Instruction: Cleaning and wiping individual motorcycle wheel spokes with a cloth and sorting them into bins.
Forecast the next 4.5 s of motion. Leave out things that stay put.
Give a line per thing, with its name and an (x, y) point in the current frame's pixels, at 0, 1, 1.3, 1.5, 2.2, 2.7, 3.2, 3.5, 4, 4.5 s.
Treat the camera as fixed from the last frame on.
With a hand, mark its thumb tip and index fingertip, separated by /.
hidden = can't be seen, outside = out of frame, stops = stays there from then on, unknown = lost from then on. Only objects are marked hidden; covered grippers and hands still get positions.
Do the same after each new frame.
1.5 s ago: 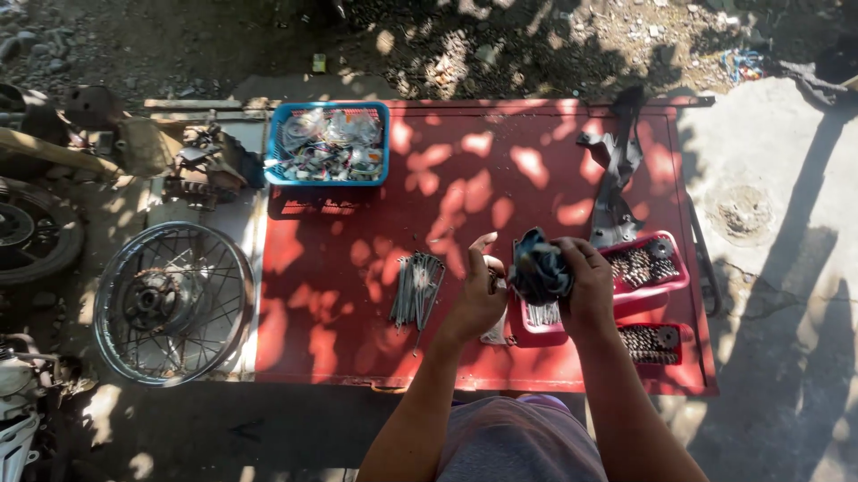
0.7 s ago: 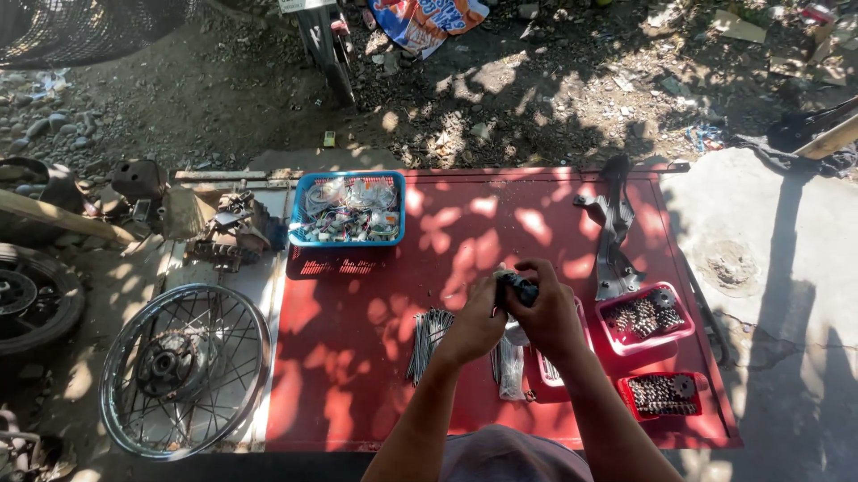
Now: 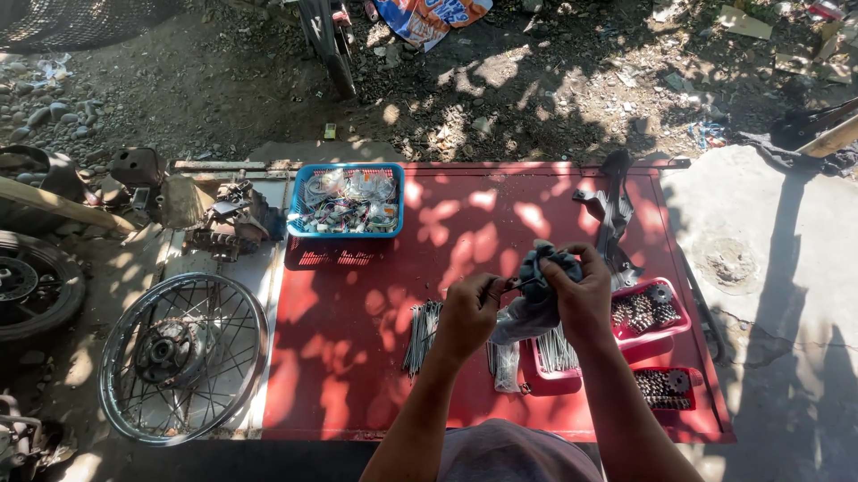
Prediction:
blue-grey cloth rag: (535, 289) (548, 338) (567, 276) (558, 285) (564, 269) (568, 326) (505, 274) (541, 262) (515, 279) (536, 274)
metal wheel spoke: (511, 284) (516, 285) (533, 294) (527, 288) (525, 276) (502, 294) (486, 291) (487, 283) (499, 297) (506, 285)
left hand: (500, 280)/(508, 293) (509, 287)/(515, 291) (514, 308)/(521, 301) (504, 304)/(515, 299) (488, 285)/(488, 286) (464, 285)/(459, 304) (466, 293)/(482, 295) (470, 290)/(482, 298) (493, 302)/(499, 310) (480, 299)/(492, 308)
right hand: (539, 260)/(555, 253) (561, 266)/(555, 250) (584, 264)/(566, 256) (575, 266)/(563, 261) (576, 262)/(560, 245) (557, 291)/(542, 283) (535, 269)/(521, 257) (554, 252)/(559, 238) (551, 253)/(531, 262) (566, 251)/(549, 264)

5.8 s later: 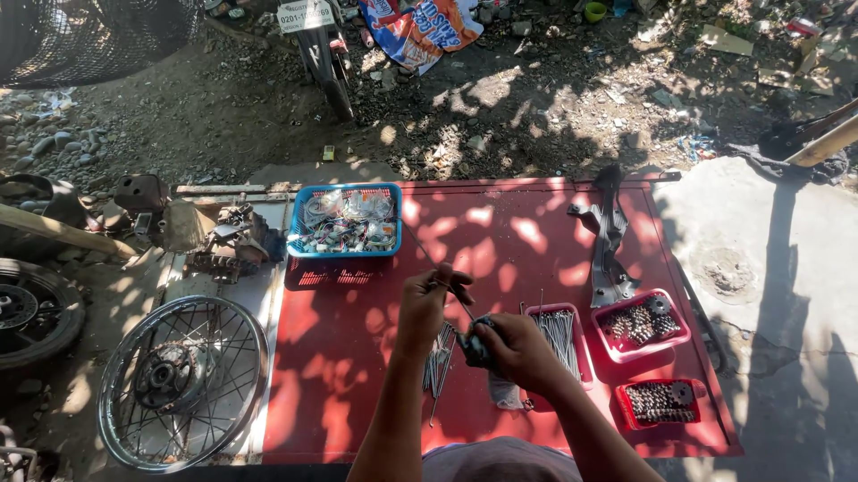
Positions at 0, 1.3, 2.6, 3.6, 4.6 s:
blue-grey cloth rag: (479, 345) (495, 332) (569, 372) (529, 410) (537, 411)
metal wheel spoke: (449, 288) (451, 264) (526, 295) (520, 341) hidden
metal wheel spoke: hidden hidden hidden (513, 354) (498, 370)
left hand: (445, 266)/(468, 277) (481, 282)/(486, 281) (538, 325)/(532, 322) (508, 372)/(512, 376) (501, 371)/(502, 378)
right hand: (479, 333)/(479, 351) (508, 295)/(505, 328) (569, 332)/(556, 325) (518, 358)/(520, 363) (546, 383)/(543, 385)

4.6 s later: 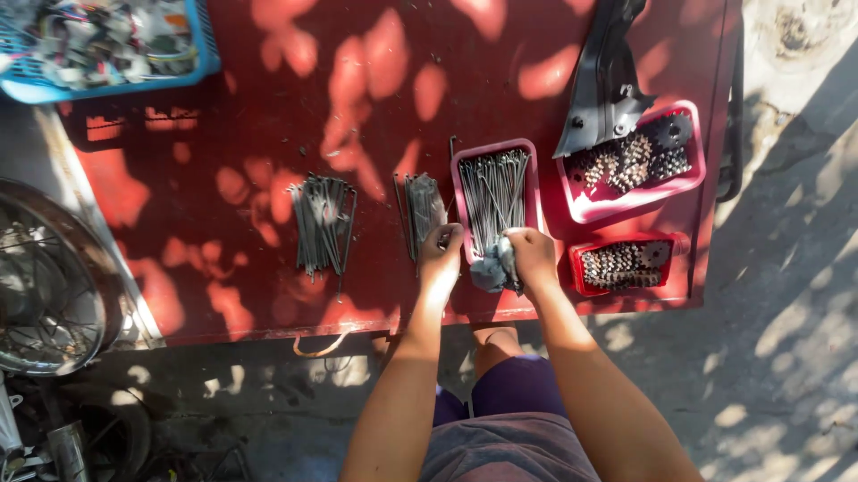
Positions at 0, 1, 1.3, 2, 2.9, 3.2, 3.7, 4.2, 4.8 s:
blue-grey cloth rag: (495, 268) (418, 286) (407, 335) (370, 329) (426, 382) (409, 269) (349, 381) (458, 237) (706, 250)
metal wheel spoke: (448, 217) (407, 281) (370, 339) (344, 334) (300, 348) (286, 296) (222, 326) (323, 305) (520, 312)
left hand: (450, 221)/(455, 223) (392, 374)/(391, 318) (382, 355)/(392, 305) (295, 358)/(270, 361) (251, 369)/(241, 385) (178, 391)/(210, 383) (102, 294)/(139, 354) (238, 356)/(273, 378) (451, 361)/(442, 390)
right hand: (511, 233)/(509, 232) (451, 244)/(447, 246) (446, 299)/(470, 280) (428, 308)/(424, 303) (468, 336)/(490, 293) (488, 216)/(474, 215) (395, 340)/(392, 342) (592, 216)/(586, 187) (849, 171)/(816, 142)

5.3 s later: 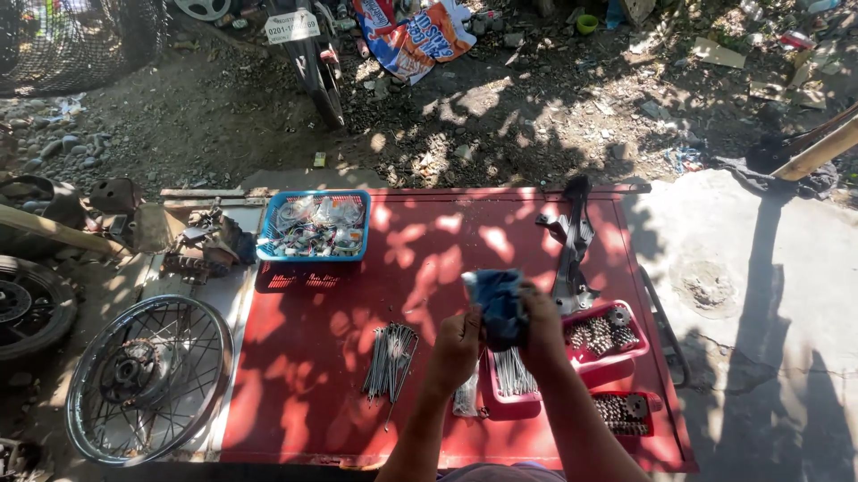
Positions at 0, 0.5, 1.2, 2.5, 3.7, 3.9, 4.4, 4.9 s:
blue-grey cloth rag: (497, 305) (465, 300) (438, 294) (402, 293) (371, 303) (415, 282) (393, 340) (367, 375)
metal wheel spoke: hidden hidden (434, 319) (406, 313) (430, 279) (385, 309) (374, 312) (343, 300)
left hand: (474, 306)/(479, 341) (457, 313)/(459, 350) (413, 310)/(417, 346) (373, 316)/(379, 353) (376, 321)/(372, 352) (345, 310)/(349, 347) (342, 304)/(362, 308) (350, 310)/(356, 304)
right hand: (519, 286)/(517, 286) (483, 299)/(477, 290) (475, 277)/(464, 296) (447, 285)/(438, 286) (397, 297)/(395, 305) (437, 266)/(434, 276) (391, 313)/(388, 321) (356, 354)/(359, 362)

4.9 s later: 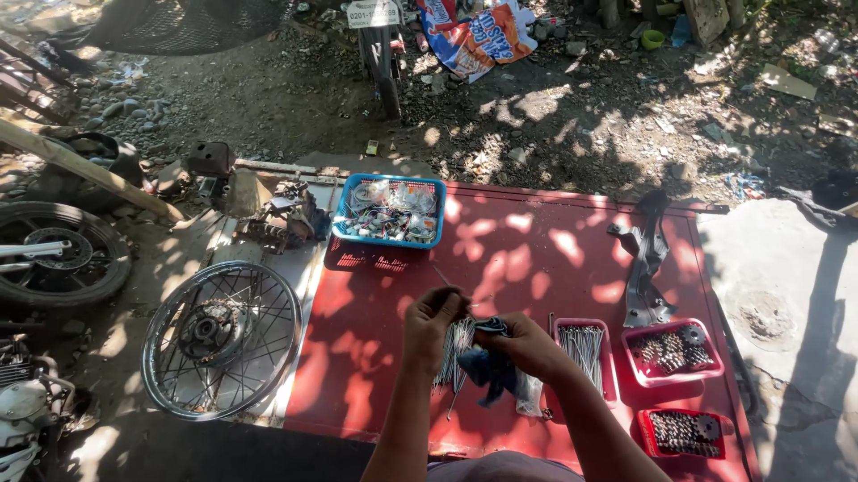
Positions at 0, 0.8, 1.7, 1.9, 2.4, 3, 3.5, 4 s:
blue-grey cloth rag: (488, 364) (486, 383) (559, 419) (560, 426) (567, 433) (510, 481) (505, 462) (505, 455)
metal wheel spoke: (450, 288) (433, 287) (553, 370) (561, 375) (562, 385) hidden hidden hidden
left hand: (459, 299)/(463, 294) (450, 301)/(447, 298) (554, 388)/(551, 382) (556, 402)/(552, 395) (543, 419)/(544, 409) (496, 421)/(493, 413) (501, 404)/(499, 396) (503, 399)/(504, 401)
right hand: (476, 342)/(479, 350) (484, 359)/(486, 368) (555, 394)/(555, 393) (559, 404)/(559, 406) (572, 411)/(580, 406) (512, 433)/(513, 434) (507, 412)/(509, 407) (504, 411)/(499, 408)

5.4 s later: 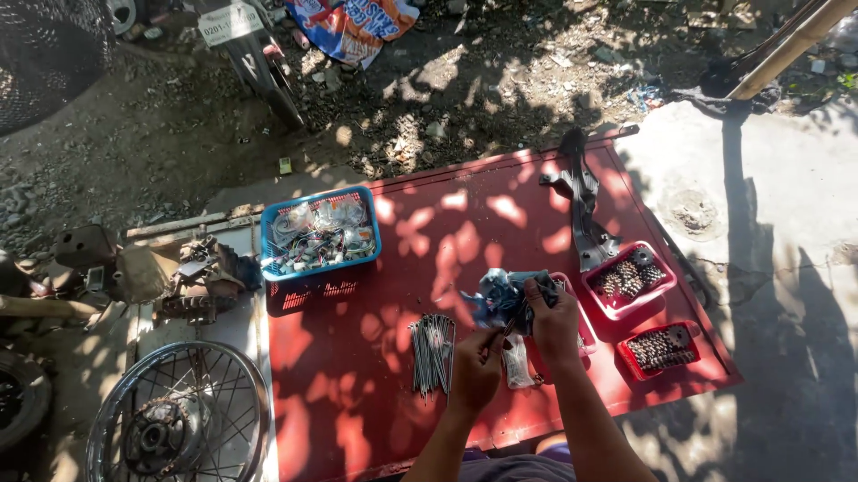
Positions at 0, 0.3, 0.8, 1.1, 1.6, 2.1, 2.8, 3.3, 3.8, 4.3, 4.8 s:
blue-grey cloth rag: (507, 299) (522, 291) (544, 270) (577, 292) (546, 278) (575, 276) (552, 257) (557, 230) (528, 256) (533, 284) (523, 289)
metal wheel spoke: (509, 325) (521, 307) (554, 285) (564, 286) (554, 271) (558, 277) (544, 263) (538, 257) (535, 276) (537, 284) (508, 292)
metal wheel spoke: hidden hidden (527, 302) (538, 275) (532, 290) (534, 270) (520, 259) (513, 259) (518, 266) (502, 286) (463, 289)
left hand: (503, 341)/(508, 333) (505, 332)/(511, 329) (525, 311)/(522, 319) (524, 306)/(532, 309) (519, 296)/(528, 300) (512, 299)/(518, 305) (508, 288)/(515, 293) (502, 291)/(507, 295) (506, 301)/(512, 306) (503, 303)/(503, 307) (472, 306)/(475, 323)
right hand: (531, 284)/(527, 294) (546, 272)/(539, 275) (566, 253)/(572, 241) (579, 245)/(576, 254) (571, 226)/(557, 234) (572, 237)/(583, 255) (566, 225)/(566, 246) (616, 201)/(599, 201) (554, 232)/(545, 241) (565, 228)/(550, 234) (545, 237)/(530, 260)

